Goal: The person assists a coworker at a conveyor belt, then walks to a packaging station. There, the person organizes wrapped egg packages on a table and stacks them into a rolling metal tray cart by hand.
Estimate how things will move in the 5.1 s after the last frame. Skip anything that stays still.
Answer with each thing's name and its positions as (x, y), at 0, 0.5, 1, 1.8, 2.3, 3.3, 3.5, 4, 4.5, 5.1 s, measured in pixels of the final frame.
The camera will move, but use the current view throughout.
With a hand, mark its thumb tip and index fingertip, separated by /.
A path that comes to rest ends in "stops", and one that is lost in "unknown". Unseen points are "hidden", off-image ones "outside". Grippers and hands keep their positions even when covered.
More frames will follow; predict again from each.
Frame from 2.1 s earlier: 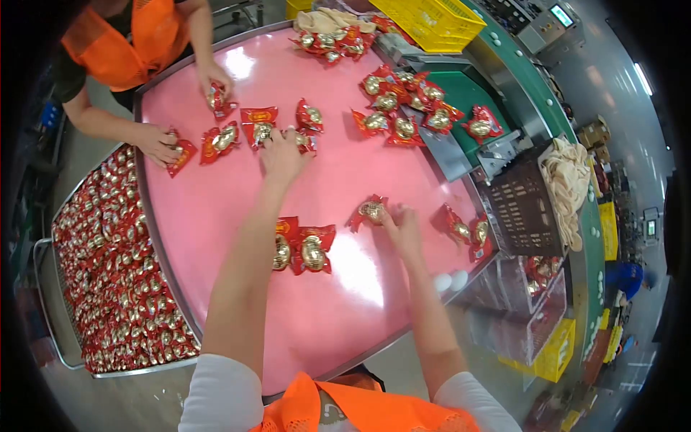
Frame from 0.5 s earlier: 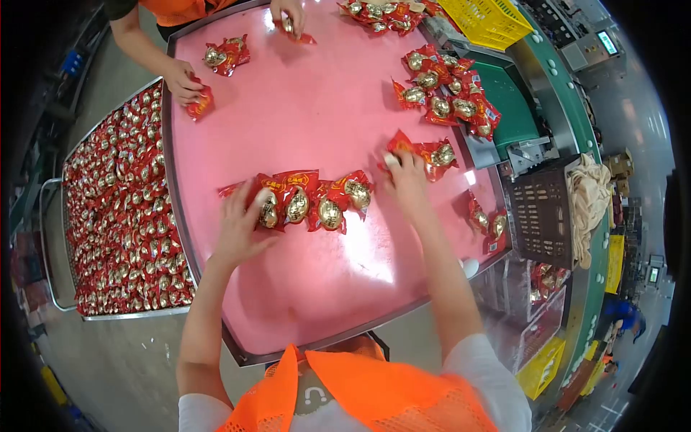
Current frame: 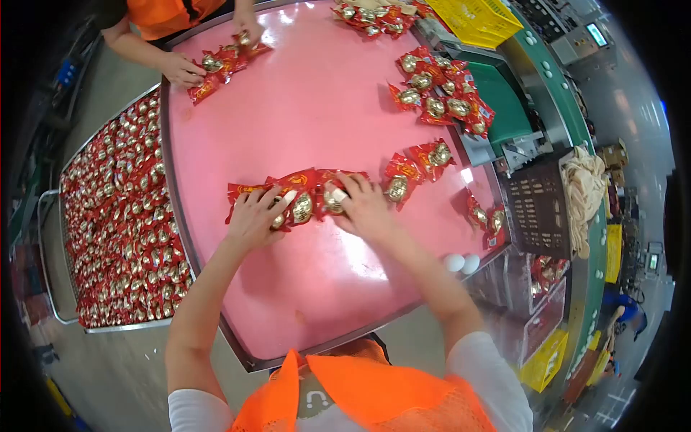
red and gold egg packet: (355, 186) (351, 199) (322, 203) (102, 288) (87, 294) hidden hidden hidden hidden hidden
red and gold egg packet: (242, 199) (237, 210) (236, 208) (77, 304) (70, 303) hidden hidden hidden hidden hidden
red and gold egg packet: (333, 199) (324, 207) (293, 207) (91, 293) (81, 297) hidden hidden hidden hidden hidden
red and gold egg packet: (301, 203) (301, 203) (276, 207) (95, 290) (83, 298) hidden hidden hidden hidden hidden
red and gold egg packet: (275, 211) (269, 216) (252, 213) hidden hidden hidden hidden hidden hidden hidden
red and gold egg packet: (398, 184) (405, 179) (352, 189) (92, 291) (85, 289) hidden hidden hidden hidden hidden
red and gold egg packet: hidden hidden hidden hidden hidden hidden hidden (125, 248) (339, 252) (335, 269)
red and gold egg packet: hidden hidden hidden hidden hidden hidden hidden (327, 128) (327, 128) (315, 137)
left hand: (282, 234)/(287, 196) (279, 237)/(283, 204) (291, 235)/(290, 198) (95, 310)/(82, 291) (83, 308)/(77, 292) (87, 299)/(80, 285) (109, 278)/(102, 264) (134, 257)/(127, 241) stops
right hand: (332, 221)/(324, 189) (391, 205)/(392, 181) (338, 227)/(324, 193) (114, 297)/(92, 285) (92, 302)/(83, 288) (104, 276)/(101, 270) (133, 253)/(128, 245) (127, 260)/(122, 242) (350, 260)/(351, 241) (314, 143)/(317, 127)

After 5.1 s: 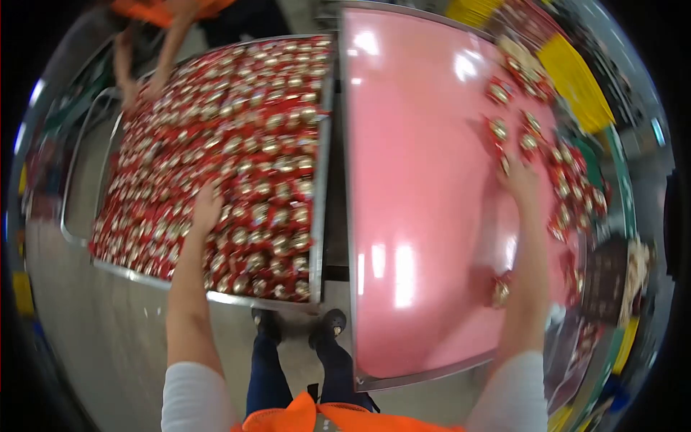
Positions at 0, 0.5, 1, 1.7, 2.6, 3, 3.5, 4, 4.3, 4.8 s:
red and gold egg packet: (500, 289) (500, 289) (500, 289) (500, 289) (517, 269) (584, 266) hidden hidden hidden hidden
red and gold egg packet: (504, 164) (508, 227) (218, 186) (223, 188) hidden hidden hidden hidden hidden hidden
red and gold egg packet: hidden hidden hidden hidden hidden hidden hidden (530, 195) (518, 194) (501, 223)
red and gold egg packet: hidden hidden hidden hidden hidden hidden hidden (581, 224) (560, 231) (546, 241)
left hand: (220, 197)/(218, 179) (219, 195)/(215, 181) (219, 195)/(214, 183) (217, 195)/(214, 181) (388, 182)/(381, 148) (561, 238)/(568, 214) (563, 205)/(571, 180) (500, 179)/(513, 145) (468, 197)/(488, 179) (478, 233)/(474, 205)
right hand: (500, 169)/(505, 156) (497, 226)/(507, 215) (213, 200)/(216, 160) (223, 198)/(220, 191) (511, 276)/(517, 267) (577, 276)/(582, 265) (587, 187)/(588, 183) (565, 187)/(565, 175) (554, 241)/(559, 226) (538, 256)/(547, 237)

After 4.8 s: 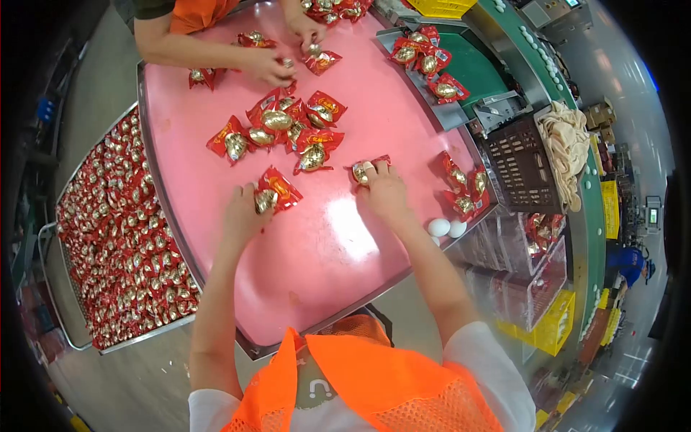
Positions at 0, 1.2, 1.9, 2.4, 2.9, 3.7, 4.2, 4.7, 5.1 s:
red and gold egg packet: (271, 195) (257, 219) (257, 219) (240, 215) (145, 272) (85, 317) hidden hidden hidden
red and gold egg packet: (366, 172) (316, 218) (316, 218) (292, 214) (298, 219) (100, 309) hidden hidden hidden
red and gold egg packet: (314, 154) (314, 154) (346, 213) (311, 211) (306, 226) (105, 298) (119, 286) hidden hidden
red and gold egg packet: (232, 143) (232, 143) (232, 143) (272, 216) hidden hidden hidden hidden hidden
red and gold egg packet: (322, 112) (322, 112) (373, 205) (348, 206) (217, 246) (111, 284) hidden hidden hidden
red and gold egg packet: (260, 135) (260, 135) (224, 200) (232, 214) (240, 218) (86, 319) hidden hidden hidden
left hand: (267, 209)/(253, 188) (271, 173)/(262, 148) (236, 228)/(220, 198) (283, 239)/(277, 207) (281, 238)/(285, 222) (101, 317)/(92, 303) (113, 299)/(109, 282) (139, 374)/(141, 366) outside
right hand: (362, 191)/(366, 166) (329, 137)/(325, 119) (358, 222)/(371, 195) (320, 232)/(310, 204) (320, 242)/(308, 218) (109, 306)/(97, 297) (118, 301)/(114, 282) (192, 377)/(203, 375) (274, 410)/(277, 398)

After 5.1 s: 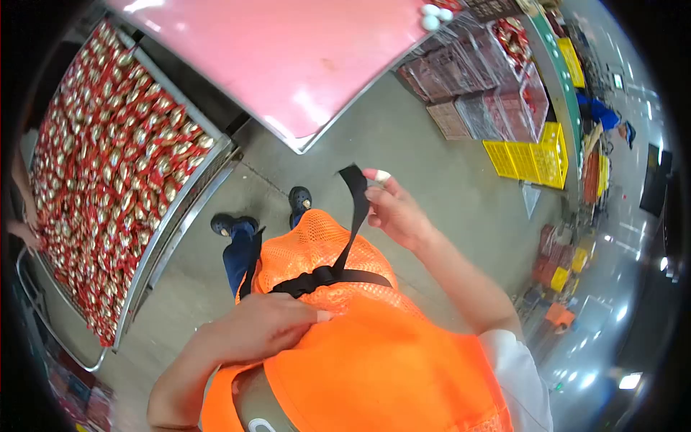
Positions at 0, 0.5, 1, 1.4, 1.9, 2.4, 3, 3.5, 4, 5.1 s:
left hand: (304, 328)/(328, 313) (412, 279)/(413, 273) (415, 279)/(415, 273) (426, 267)/(434, 260) (413, 267)/(421, 249) (412, 262)/(419, 245) (426, 253)/(421, 242) (434, 240)/(427, 231) (424, 251)/(423, 244) (303, 350)/(300, 350)
right hand: (362, 198)/(356, 184) (432, 268)/(431, 258) (449, 293)/(446, 289) (440, 281)/(440, 267) (450, 281)/(449, 281) (428, 290)/(419, 286) (395, 244)/(389, 241) (230, 307)/(227, 305) (439, 213)/(432, 215) (242, 344)/(237, 335)

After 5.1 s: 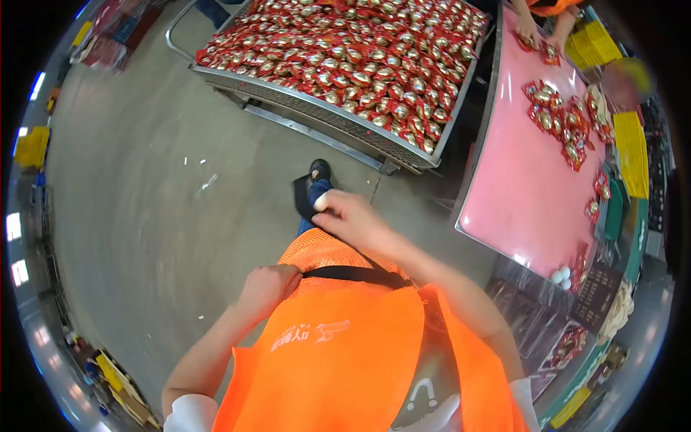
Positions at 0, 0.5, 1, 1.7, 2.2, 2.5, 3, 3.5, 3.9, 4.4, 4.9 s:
red and gold egg packet: hidden hidden hidden hidden hidden hidden hidden hidden (560, 166) (554, 159) (549, 175)
red and gold egg packet: hidden hidden hidden hidden hidden hidden hidden hidden (571, 174) (558, 172) (555, 189)
left hand: (296, 281)/(291, 278) (290, 270)/(291, 272) (281, 271)/(285, 262) (316, 257)/(318, 248) (430, 227)/(424, 227) (453, 247)/(445, 253) (576, 184)/(582, 171) (570, 159)/(580, 146) (561, 167)/(570, 158) (547, 156)/(558, 146) (553, 181)/(550, 167)
right hand: (313, 216)/(318, 210) (300, 302)/(308, 293) (299, 257)/(295, 250) (298, 296)/(291, 276) (470, 326)/(454, 309) (466, 304)/(450, 293) (599, 211)/(605, 211) (621, 207)/(625, 215) (590, 170)/(593, 169) (565, 175)/(569, 172) (566, 193)/(568, 183)

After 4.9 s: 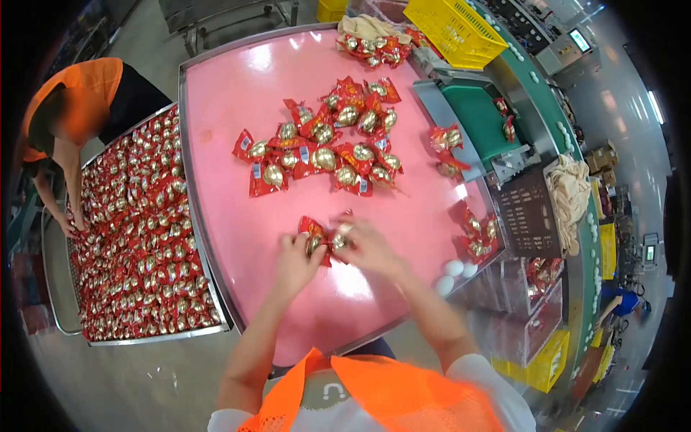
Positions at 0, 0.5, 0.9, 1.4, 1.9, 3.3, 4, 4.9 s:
red and gold egg packet: (314, 242) (319, 246) (319, 246) (308, 236) (297, 250) (297, 250) (302, 238) (320, 230)
red and gold egg packet: (342, 237) (350, 237) (350, 237) (357, 237) (337, 243) (308, 251) (312, 243) (307, 266)
red and gold egg packet: (270, 176) (265, 188) (279, 246) (276, 251) (274, 251) (260, 252) (268, 254) (271, 258)
red and gold egg packet: hidden (412, 174) (400, 230) (399, 231) (252, 245) (231, 253) (238, 256) (240, 265)
red and gold egg packet: hidden hidden hidden hidden hidden (327, 242) (336, 249) (316, 255)
red and gold egg packet: hidden hidden hidden hidden hidden (356, 231) (357, 238) (343, 243)
left hand: (319, 251)/(305, 236) (276, 190)/(264, 178) (281, 262)/(269, 249) (346, 248)/(358, 229) (259, 259)/(247, 241) (227, 265)/(219, 276) (269, 280)/(261, 257) (279, 278)/(279, 254)
right hand: (342, 249)/(339, 233) (412, 185)/(416, 165) (403, 242)/(404, 231) (397, 245)/(405, 223) (346, 249)/(345, 232) (336, 267)/(327, 244) (284, 274)/(278, 251) (324, 272)/(300, 250)

